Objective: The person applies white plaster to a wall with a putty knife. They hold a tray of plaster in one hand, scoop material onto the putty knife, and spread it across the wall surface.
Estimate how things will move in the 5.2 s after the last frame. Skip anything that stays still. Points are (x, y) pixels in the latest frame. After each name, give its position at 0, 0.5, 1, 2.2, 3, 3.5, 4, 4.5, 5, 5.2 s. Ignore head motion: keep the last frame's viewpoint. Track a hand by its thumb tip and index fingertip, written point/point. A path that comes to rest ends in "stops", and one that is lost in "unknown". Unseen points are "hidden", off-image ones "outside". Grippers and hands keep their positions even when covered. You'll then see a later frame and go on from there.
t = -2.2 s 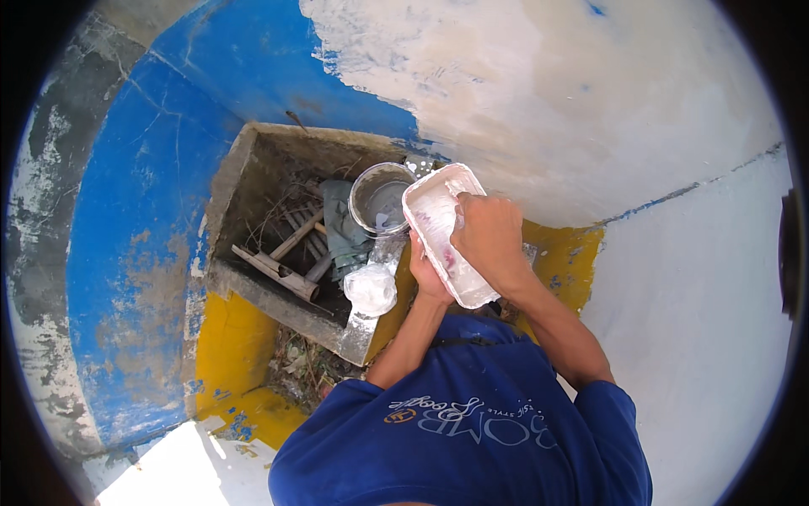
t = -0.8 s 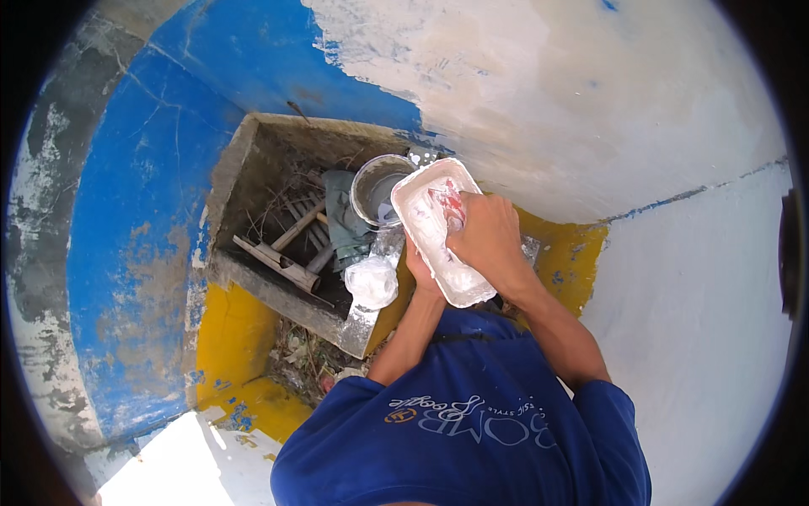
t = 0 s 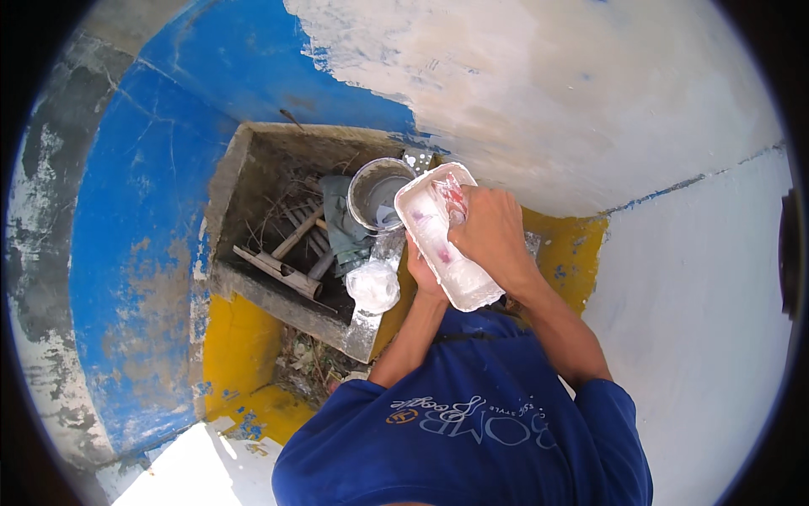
red plaster-covered putty knife: (453, 201) (460, 197) (467, 204) (457, 214) (458, 207) (466, 221) (456, 228) (446, 222) (437, 230) (445, 218)
right hand: (455, 231)/(458, 218) (460, 224)/(465, 212) (476, 220)/(477, 207) (461, 240)/(464, 226) (464, 230)/(463, 218) (477, 239)/(478, 230) (467, 245)/(469, 235) (458, 237)/(459, 225) stops

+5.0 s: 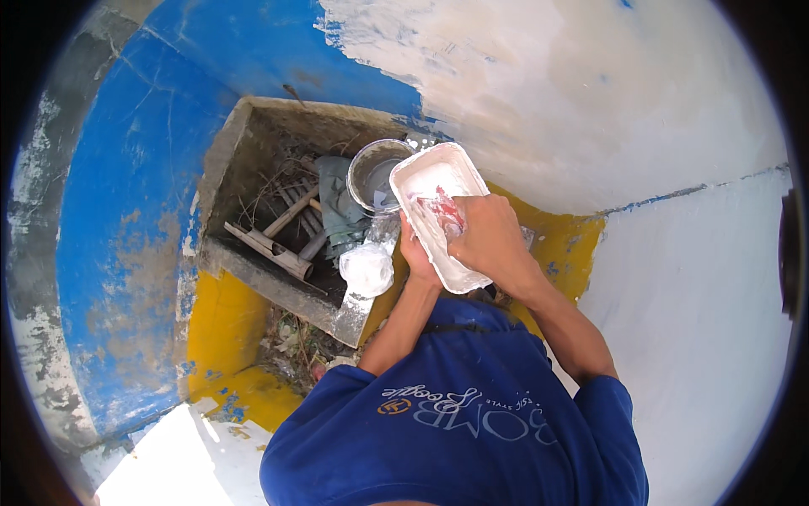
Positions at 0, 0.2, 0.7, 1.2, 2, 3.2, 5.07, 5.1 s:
rectangular white plaster tray: (446, 218) (448, 219) (452, 221) (453, 214) (462, 211) (451, 207) stops
red plaster-covered putty knife: (445, 213) (454, 201) (463, 190) (478, 203) (482, 194) (460, 204) (452, 201) (457, 197)
right hand: (460, 230)/(462, 217) (462, 224)/(465, 213) (470, 218)/(472, 207) (489, 216)/(491, 205) (491, 210)/(488, 197) (468, 223)/(469, 213) (464, 218)/(467, 208) (466, 214)/(469, 205)

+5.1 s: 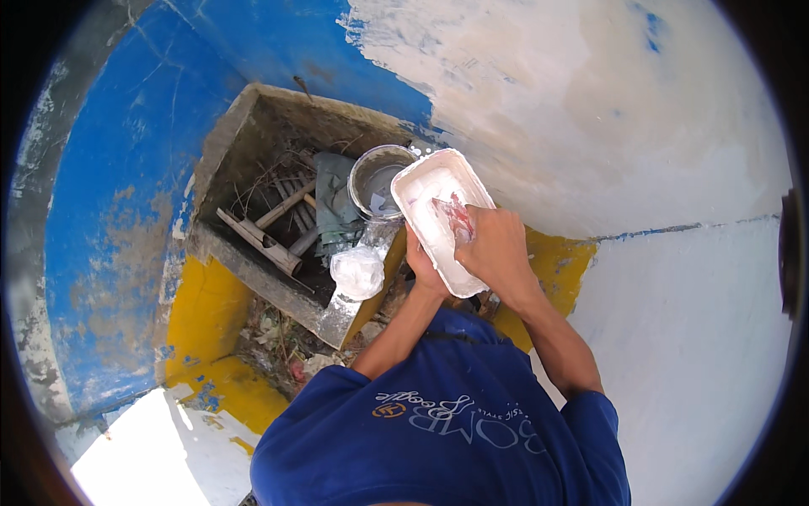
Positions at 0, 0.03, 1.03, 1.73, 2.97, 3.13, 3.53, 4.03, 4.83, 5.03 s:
red plaster-covered putty knife: (456, 218) (461, 214) (455, 211) (458, 206) (441, 210) (449, 200) (449, 197) (457, 185) (448, 212) (446, 206)
right hand: (466, 235)/(470, 226) (468, 232)/(472, 223) (455, 235)/(457, 225) (465, 229)/(470, 220) (456, 227)/(461, 215) (460, 226)/(463, 213) (456, 224)/(460, 211) (462, 209)/(466, 198) (460, 222)/(462, 212) (457, 224)/(459, 214)

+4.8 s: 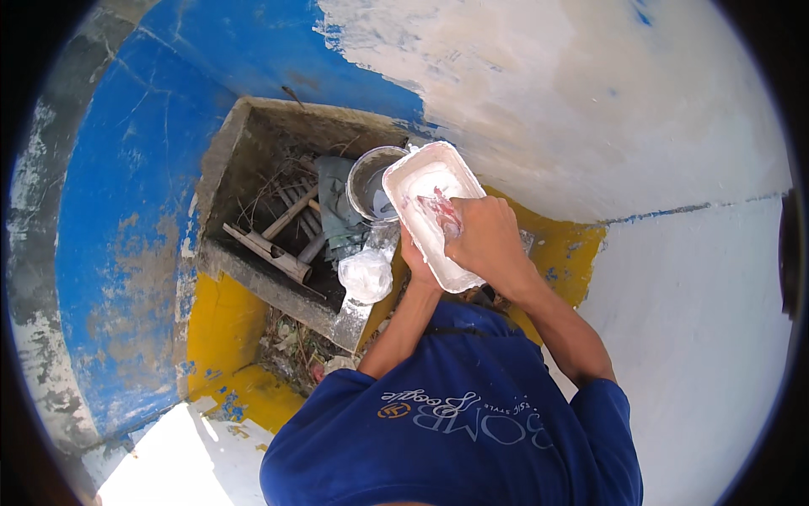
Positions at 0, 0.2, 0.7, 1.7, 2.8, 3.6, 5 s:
red plaster-covered putty knife: (444, 214) (440, 208) (430, 218) (433, 227) (435, 211) (436, 200) (429, 213)

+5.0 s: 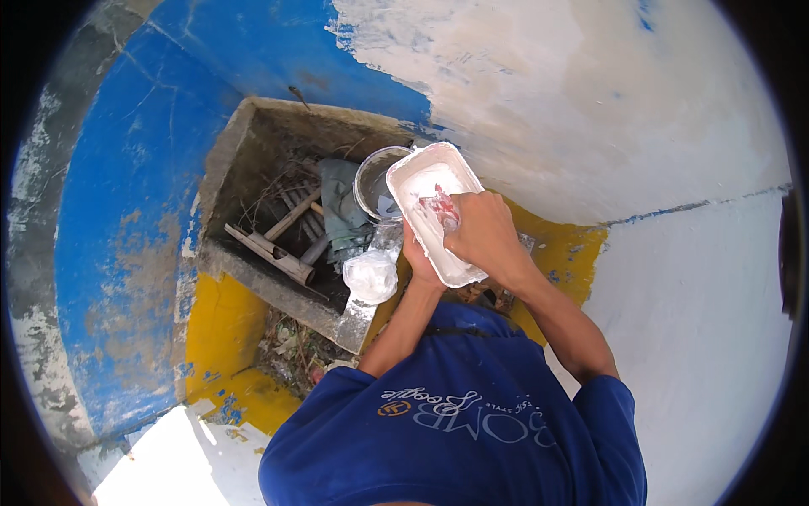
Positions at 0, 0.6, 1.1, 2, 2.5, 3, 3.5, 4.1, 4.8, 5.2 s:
rectangular white plaster tray: (442, 214) (447, 218) (455, 223) (448, 220) (446, 217) (449, 215) (447, 212) (452, 209) (459, 214) (464, 216)
red plaster-covered putty knife: (442, 209) (451, 190) (465, 190) (463, 201) (458, 196) (453, 191) (453, 188) (444, 200) (463, 218) (469, 206)
left hand: (401, 217)/(435, 189) (409, 218)/(437, 192) (413, 219)/(443, 193) (409, 219)/(436, 193) (403, 216)/(433, 189) (407, 214)/(436, 188) (406, 212)/(435, 186) (409, 210)/(439, 181) (418, 214)/(446, 190) (424, 213)/(452, 189)
right hand: (457, 225)/(461, 214) (456, 219)/(462, 206) (473, 215)/(474, 203) (468, 224)/(471, 215) (463, 223)/(465, 212) (463, 221)/(463, 206) (459, 216)/(462, 204) (457, 213)/(461, 201) (474, 237)/(478, 225) (482, 226)/(484, 214)

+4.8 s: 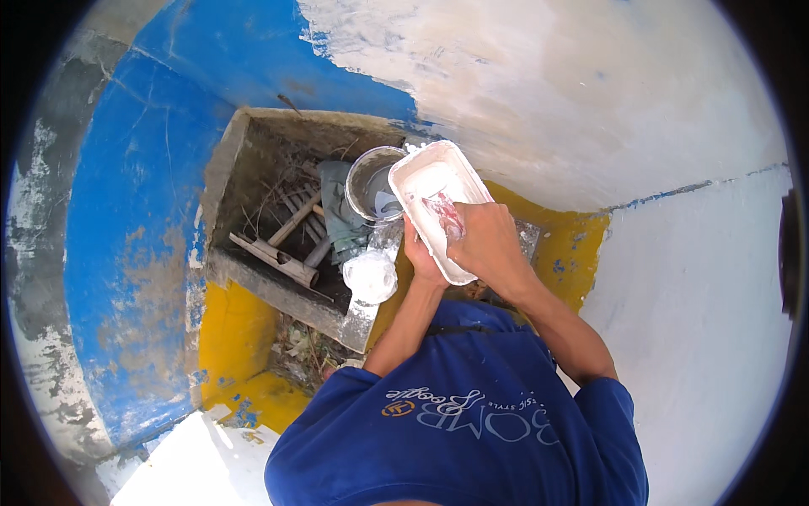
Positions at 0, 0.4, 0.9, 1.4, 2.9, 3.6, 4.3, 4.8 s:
red plaster-covered putty knife: (446, 216) (451, 204) (458, 190) (456, 194) (437, 181) (455, 206) (435, 212) (436, 206)
right hand: (458, 234)/(462, 222) (465, 223)/(467, 211) (469, 218)/(471, 204) (466, 221)/(468, 204) (441, 209)/(445, 197) (463, 227)/(467, 217) (457, 222)/(459, 210) (452, 223)/(453, 208)

